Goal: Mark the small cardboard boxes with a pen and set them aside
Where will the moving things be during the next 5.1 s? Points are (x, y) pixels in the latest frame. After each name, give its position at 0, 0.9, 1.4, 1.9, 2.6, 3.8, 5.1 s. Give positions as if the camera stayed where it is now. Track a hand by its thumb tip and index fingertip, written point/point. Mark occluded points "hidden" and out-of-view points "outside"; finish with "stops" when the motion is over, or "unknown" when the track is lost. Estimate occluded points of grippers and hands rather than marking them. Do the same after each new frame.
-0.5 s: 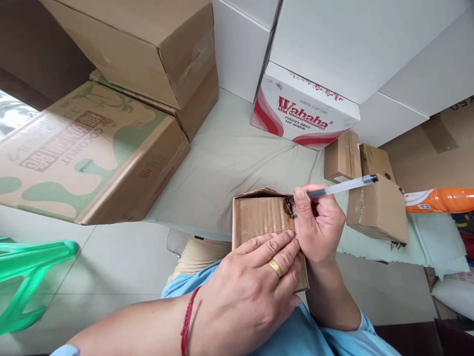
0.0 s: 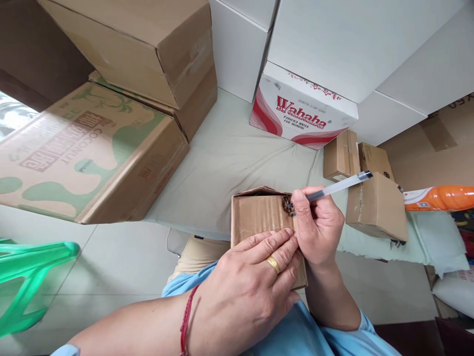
small cardboard box with a dark corner hole: (262, 223) (274, 240) (286, 216) (288, 160) (296, 163) (285, 159) (303, 170)
black and clear pen: (331, 189) (296, 214) (293, 210) (290, 206) stops
black smartphone: hidden (325, 217) (325, 217) (325, 217) (315, 218) (334, 198) (319, 229)
left hand: (305, 289)/(306, 254) (285, 302)/(292, 250) (279, 238)/(261, 184) unknown
right hand: (296, 193)/(294, 205) (303, 209)/(293, 200) (319, 255)/(304, 189) (307, 186)/(315, 158) (304, 224)/(323, 221) (299, 204)/(340, 194) (280, 207)/(319, 197)

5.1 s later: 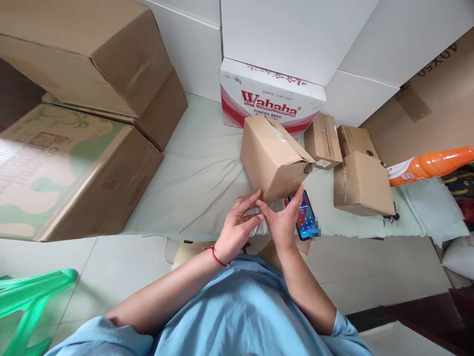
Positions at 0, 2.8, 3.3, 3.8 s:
small cardboard box with a dark corner hole: (274, 158) (368, 126) stops
right hand: (259, 199)/(300, 184) (318, 218)/(312, 220) (300, 225)/(325, 209) (303, 223)/(325, 208)

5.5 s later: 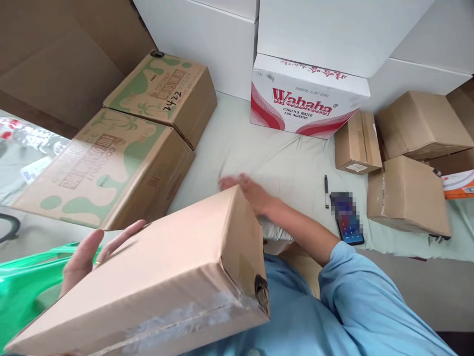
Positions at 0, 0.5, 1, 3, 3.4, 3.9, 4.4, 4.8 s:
long plain cardboard box: hidden hidden hidden hidden (272, 198) (279, 217) (300, 211) (322, 197)

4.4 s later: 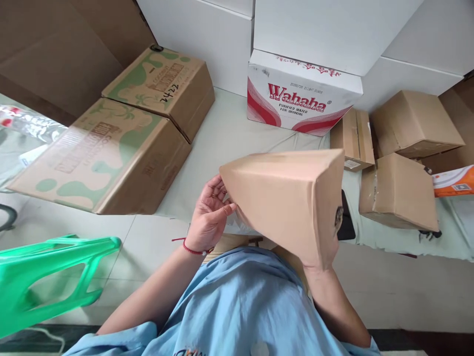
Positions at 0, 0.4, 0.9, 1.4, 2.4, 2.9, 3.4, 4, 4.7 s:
black and clear pen: (320, 186) (320, 186) (320, 186) (320, 186) (320, 186) (320, 186) (321, 182) (317, 190) (375, 208)
long plain cardboard box: (289, 201) (310, 188) (307, 183) (283, 191) (263, 194) (262, 184) (266, 171) (270, 173) (272, 175)
left hand: (239, 204)/(226, 175) (245, 212)/(228, 182) (250, 230)/(256, 213) (185, 190)/(226, 198) (224, 195)/(217, 185) (228, 211)/(232, 176) (250, 177)/(235, 151) (252, 179)/(242, 160) (255, 184)/(245, 166)

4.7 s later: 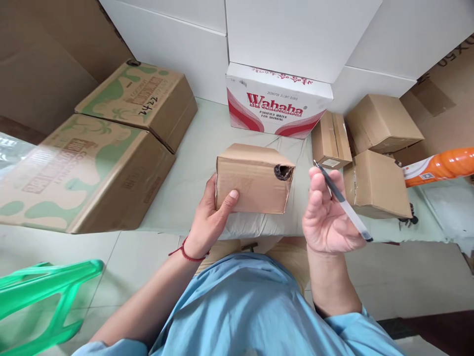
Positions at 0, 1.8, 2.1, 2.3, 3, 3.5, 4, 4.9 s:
black and clear pen: (342, 201) (288, 208) (288, 212) (291, 214) (302, 202) (294, 193) stops
black smartphone: (327, 211) (327, 211) (327, 211) (327, 211) (327, 211) (323, 206) (321, 210) (305, 185)
long plain cardboard box: (254, 179) (252, 175) (252, 176) (252, 176) (253, 176) (257, 169) (265, 162) (262, 163)
right hand: (333, 216)/(335, 174) (276, 187)/(277, 184) (277, 190)/(278, 187) (279, 192)/(280, 189) (300, 191)/(295, 185) (315, 214)/(336, 205) (312, 222)/(331, 214) (276, 202)/(321, 181)

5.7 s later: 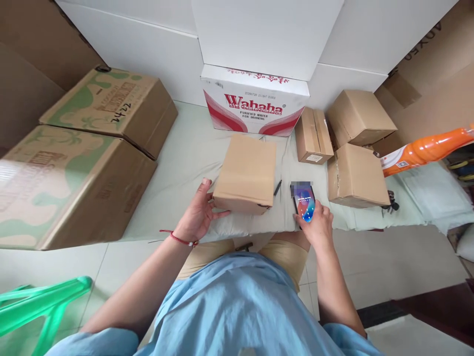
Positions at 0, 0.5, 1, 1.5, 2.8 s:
long plain cardboard box: (247, 175) (241, 168) (297, 165) (311, 155) (335, 120)
left hand: (210, 178)/(219, 182) (218, 191)/(220, 185) (281, 203)/(265, 176) (306, 195)/(282, 166) (206, 209)/(201, 206)
right hand: (297, 212)/(314, 199) (276, 221)/(285, 202) (311, 208)/(305, 192) (329, 193)/(315, 182) (356, 131)/(340, 143)

